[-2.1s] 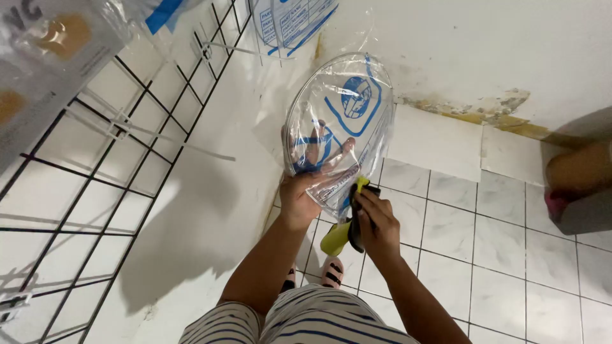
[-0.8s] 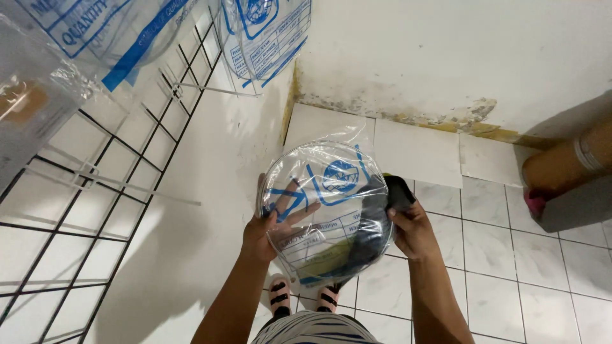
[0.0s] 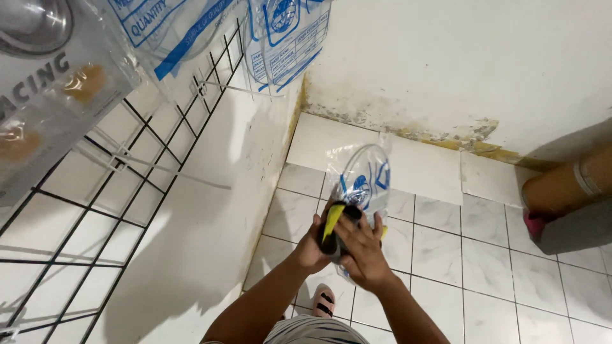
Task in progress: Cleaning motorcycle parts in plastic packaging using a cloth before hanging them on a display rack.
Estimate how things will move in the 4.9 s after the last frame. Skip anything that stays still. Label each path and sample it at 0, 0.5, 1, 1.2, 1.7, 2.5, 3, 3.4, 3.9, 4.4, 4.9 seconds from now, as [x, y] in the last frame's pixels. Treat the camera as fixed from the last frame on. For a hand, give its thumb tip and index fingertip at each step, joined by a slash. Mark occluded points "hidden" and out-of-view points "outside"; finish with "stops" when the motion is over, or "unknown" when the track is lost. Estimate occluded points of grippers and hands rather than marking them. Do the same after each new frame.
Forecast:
coiled cable in clear blue-printed plastic bag: [361, 196] [357, 198] [355, 208] [350, 228] [346, 237] [359, 225] [342, 227] [340, 224] [340, 234] [341, 227] [331, 224]
gray and yellow cloth: [339, 227] [340, 200] [341, 203] [369, 199] [377, 225] [386, 212] [354, 218] [360, 217] [366, 225] [375, 221] [386, 227]
left hand: [315, 215]/[341, 187] [336, 254]/[348, 214] [346, 261]/[350, 218] [341, 251]/[344, 209] [326, 261]/[337, 218] [338, 216]/[350, 218] [331, 220]/[340, 231] [327, 221]/[343, 220] [326, 228]/[347, 211] [316, 222]/[334, 206] [276, 201]/[297, 183]
right hand: [342, 257]/[334, 222] [335, 226]/[338, 197] [339, 223]/[336, 198] [370, 186]/[368, 160] [398, 182]/[391, 196] [409, 207]/[401, 204] [357, 214]/[360, 189] [359, 216]/[364, 202] [370, 218]/[371, 211] [369, 214]/[376, 203] [396, 224]/[398, 214]

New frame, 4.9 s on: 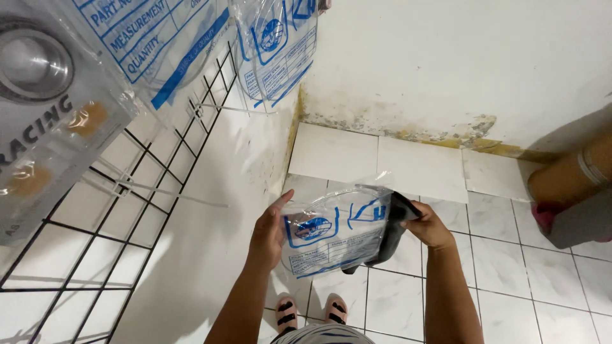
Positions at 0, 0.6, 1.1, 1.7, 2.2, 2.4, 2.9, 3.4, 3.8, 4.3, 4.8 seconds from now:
coiled cable in clear blue-printed plastic bag: [335, 230] [327, 234] [336, 219] [325, 232] [330, 242] [341, 252] [339, 253] [310, 221] [302, 234] [322, 232] [313, 228]
gray and yellow cloth: [390, 229] [339, 231] [376, 217] [385, 202] [372, 224] [368, 241] [370, 242] [419, 229] [346, 233] [369, 248] [377, 232]
left hand: [277, 213]/[297, 194] [318, 231]/[328, 237] [292, 229]/[314, 221] [253, 216]/[277, 206] [256, 216]/[278, 201] [284, 204]/[269, 180] [346, 211]/[345, 210] [344, 211]/[337, 210] [346, 223]/[345, 221] [319, 210]/[320, 209] [339, 224]/[337, 222]
right hand: [400, 225]/[401, 215] [348, 228]/[335, 207] [389, 206]/[381, 194] [395, 209]/[385, 199] [376, 219]/[375, 217] [372, 234]/[374, 235] [372, 248]/[374, 246] [427, 253]/[444, 206] [344, 244]/[346, 203] [378, 240]/[378, 226] [372, 255]/[381, 217]

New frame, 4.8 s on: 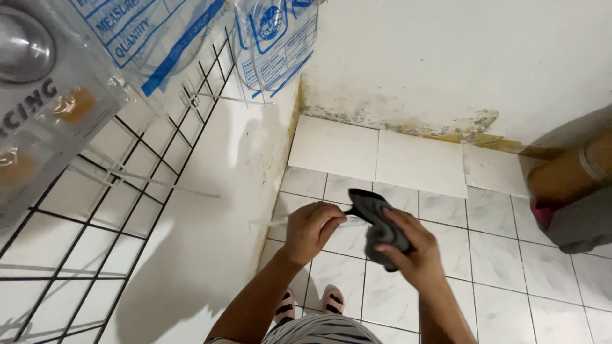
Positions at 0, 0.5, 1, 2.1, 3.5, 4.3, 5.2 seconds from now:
coiled cable in clear blue-printed plastic bag: [316, 222] [324, 228] [323, 230] [315, 238] [318, 222] [325, 231] [315, 232]
gray and yellow cloth: [380, 227] [356, 250] [366, 250] [345, 226] [362, 227] [360, 234] [346, 221]
left hand: [342, 219]/[340, 216] [320, 211]/[320, 211] [331, 223]/[334, 197] [329, 233]/[327, 232] [309, 220]/[312, 218] [331, 222]/[333, 216] [333, 227]/[337, 224]
right hand: [374, 251]/[384, 213] [359, 233]/[361, 222] [363, 240]/[361, 227] [343, 241]/[339, 217] [366, 231]/[369, 204] [360, 235]/[358, 212] [345, 239]/[342, 212]

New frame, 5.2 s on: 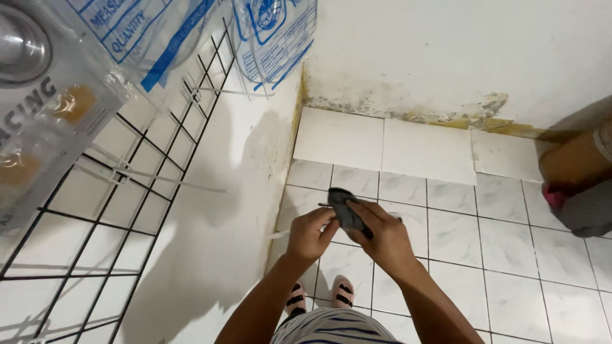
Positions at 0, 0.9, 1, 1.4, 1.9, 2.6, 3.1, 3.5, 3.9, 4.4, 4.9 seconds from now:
coiled cable in clear blue-printed plastic bag: [320, 226] [331, 227] [331, 228] [331, 227] [334, 228] [340, 228] [330, 237] [321, 235] [326, 234] [323, 234] [319, 237]
gray and yellow cloth: [351, 214] [376, 246] [384, 245] [381, 231] [369, 247] [384, 231] [370, 238] [363, 237] [371, 246] [345, 250] [375, 225]
left hand: [338, 220]/[341, 217] [319, 216]/[325, 213] [316, 215]/[324, 214] [318, 217]/[325, 214] [315, 214]/[322, 212] [291, 205]/[298, 205] [349, 227]/[350, 220] [354, 232]/[356, 228] [331, 218]/[335, 217] [332, 222]/[336, 221] [339, 230]/[341, 228]
right hand: [350, 232]/[347, 205] [388, 232]/[377, 217] [392, 232]/[382, 216] [384, 226]/[373, 211] [380, 227]/[374, 211] [384, 222]/[385, 208] [368, 241]/[363, 224] [356, 249]/[355, 228] [368, 241]/[365, 227] [362, 240]/[358, 222] [355, 240]/[349, 218]

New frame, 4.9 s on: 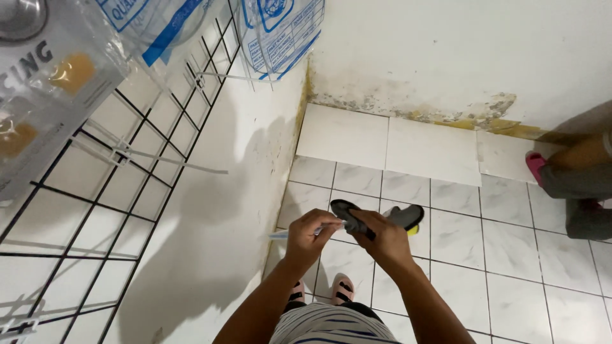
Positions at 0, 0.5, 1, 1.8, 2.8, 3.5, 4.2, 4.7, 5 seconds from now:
coiled cable in clear blue-printed plastic bag: [318, 231] [332, 230] [338, 225] [336, 191] [368, 179] [372, 178] [360, 182] [351, 179] [346, 169]
gray and yellow cloth: [375, 220] [381, 245] [377, 233] [402, 208] [343, 198] [332, 207] [366, 213] [363, 223] [357, 215]
left hand: [338, 224]/[340, 222] [295, 208]/[296, 197] [342, 224]/[340, 225] [318, 199]/[326, 195] [302, 182]/[343, 173] [334, 191]/[328, 189] [347, 220]/[353, 193] [335, 215]/[333, 183] [328, 211]/[319, 174]
right hand: [354, 234]/[349, 213] [388, 228]/[381, 212] [377, 226]/[367, 212] [415, 221]/[407, 201] [332, 199]/[335, 171] [329, 218]/[325, 197] [383, 173]/[388, 144] [380, 173]/[382, 150] [369, 198]/[369, 175]

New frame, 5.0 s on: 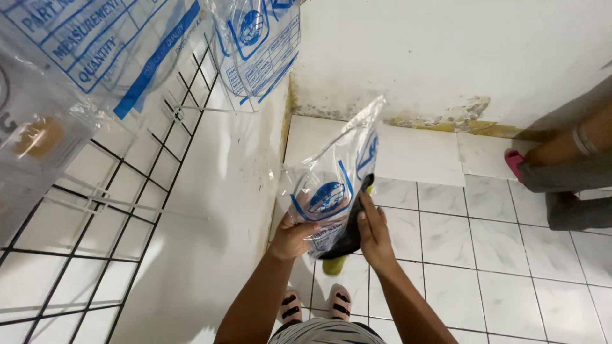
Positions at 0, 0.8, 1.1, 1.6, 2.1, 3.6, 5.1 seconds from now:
coiled cable in clear blue-printed plastic bag: [335, 186] [344, 195] [345, 197] [342, 199] [326, 183] [333, 186] [354, 143]
gray and yellow cloth: [348, 232] [356, 182] [355, 208] [354, 231] [342, 240] [361, 212] [366, 228]
left hand: [319, 229]/[308, 193] [331, 233]/[335, 202] [331, 234]/[339, 210] [334, 236]/[341, 208] [320, 222]/[302, 184] [315, 236]/[298, 198] [334, 230]/[310, 180]
right hand: [359, 215]/[358, 192] [353, 207]/[345, 180] [354, 202]/[349, 173] [373, 189]/[370, 160] [352, 206]/[346, 185] [370, 187]/[366, 166] [397, 200]/[403, 183]

